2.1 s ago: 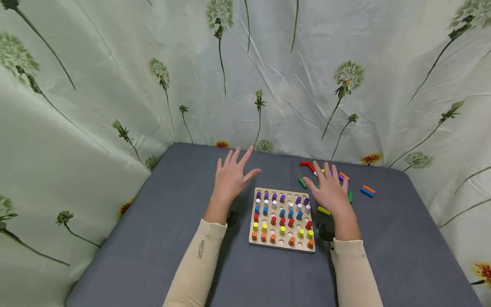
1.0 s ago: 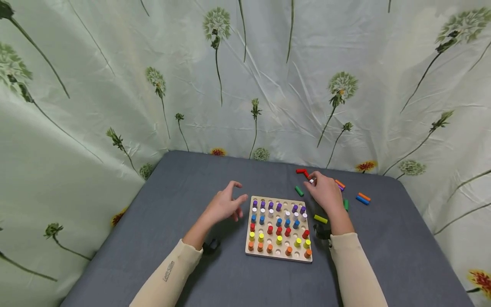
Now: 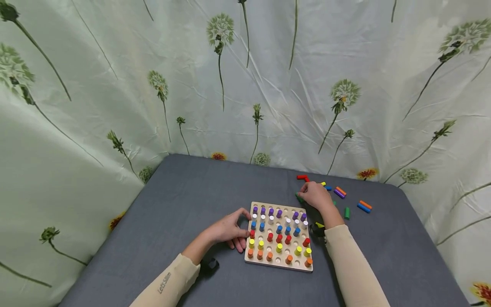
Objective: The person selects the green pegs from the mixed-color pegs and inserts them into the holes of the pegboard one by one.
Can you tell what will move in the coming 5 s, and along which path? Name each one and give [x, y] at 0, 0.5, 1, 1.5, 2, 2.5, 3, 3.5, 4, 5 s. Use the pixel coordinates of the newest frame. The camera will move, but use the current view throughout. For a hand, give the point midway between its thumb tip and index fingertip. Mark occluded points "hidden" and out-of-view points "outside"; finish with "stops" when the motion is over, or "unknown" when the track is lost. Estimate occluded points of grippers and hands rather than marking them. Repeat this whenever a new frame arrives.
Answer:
green peg: [299, 197] [299, 197] [298, 194] [294, 187] [288, 185] [277, 185] [264, 189] [258, 197] [256, 202] [256, 203]
right hand: [298, 195] [298, 197] [297, 195] [293, 190] [286, 187] [275, 187] [263, 191] [257, 199] [256, 203] [254, 204]

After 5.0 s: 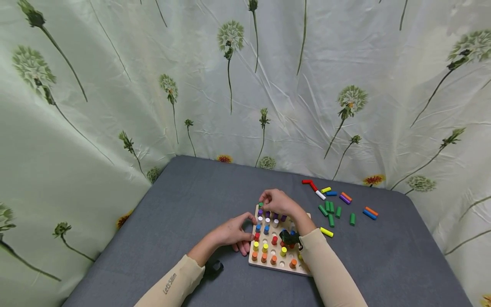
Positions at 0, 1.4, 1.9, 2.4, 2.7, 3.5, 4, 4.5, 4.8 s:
green peg: [323, 210] [323, 210] [323, 210] [321, 209] [319, 209] [310, 192] [288, 190] [274, 199] [270, 204]
right hand: [259, 207] [303, 188] [320, 204] [325, 213] [322, 212] [309, 197] [286, 193] [273, 203] [270, 207]

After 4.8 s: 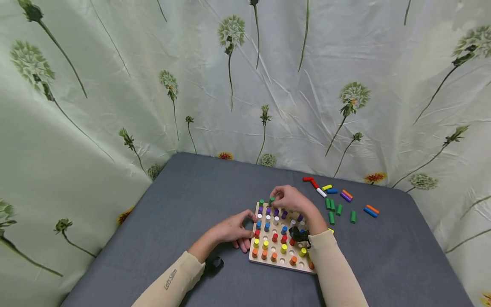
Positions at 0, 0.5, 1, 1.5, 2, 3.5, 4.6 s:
right hand: [270, 204] [268, 206] [268, 205] [268, 207] [271, 202] [323, 205] [335, 220]

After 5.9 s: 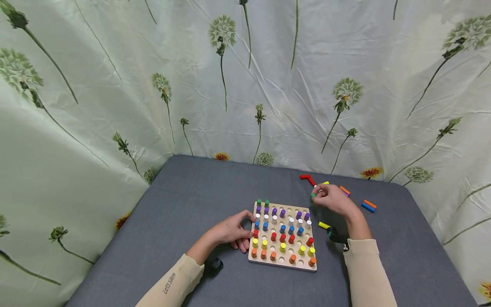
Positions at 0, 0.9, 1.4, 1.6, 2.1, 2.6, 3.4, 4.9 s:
green peg: [312, 197] [286, 195] [278, 200] [277, 201] stops
right hand: [312, 200] [286, 197] [277, 201] [277, 202] [274, 204] [274, 206] [297, 190] [328, 198]

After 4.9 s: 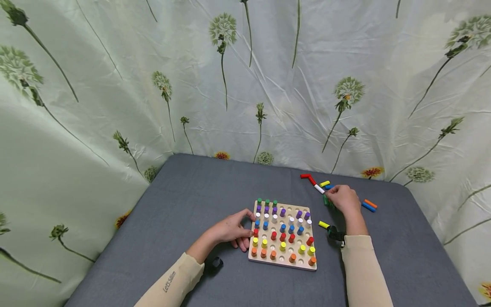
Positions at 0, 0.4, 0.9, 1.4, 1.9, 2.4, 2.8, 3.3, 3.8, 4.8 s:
green peg: [326, 200] [326, 199] [324, 197] [323, 190] [316, 188] [303, 190] [293, 195] [285, 202] stops
right hand: [329, 198] [328, 201] [324, 201] [323, 194] [316, 191] [302, 193] [291, 197] [284, 202] [281, 205] [287, 201]

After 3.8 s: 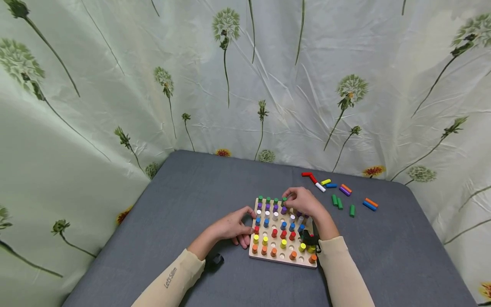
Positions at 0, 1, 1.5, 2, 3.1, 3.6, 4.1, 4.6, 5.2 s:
green peg: [335, 200] [335, 200] hidden hidden [335, 199] [331, 198] [329, 189] [323, 187] [304, 196]
right hand: [282, 203] [289, 199] [310, 194] [326, 197] [338, 202] [331, 200] [329, 192] [322, 190] [303, 198]

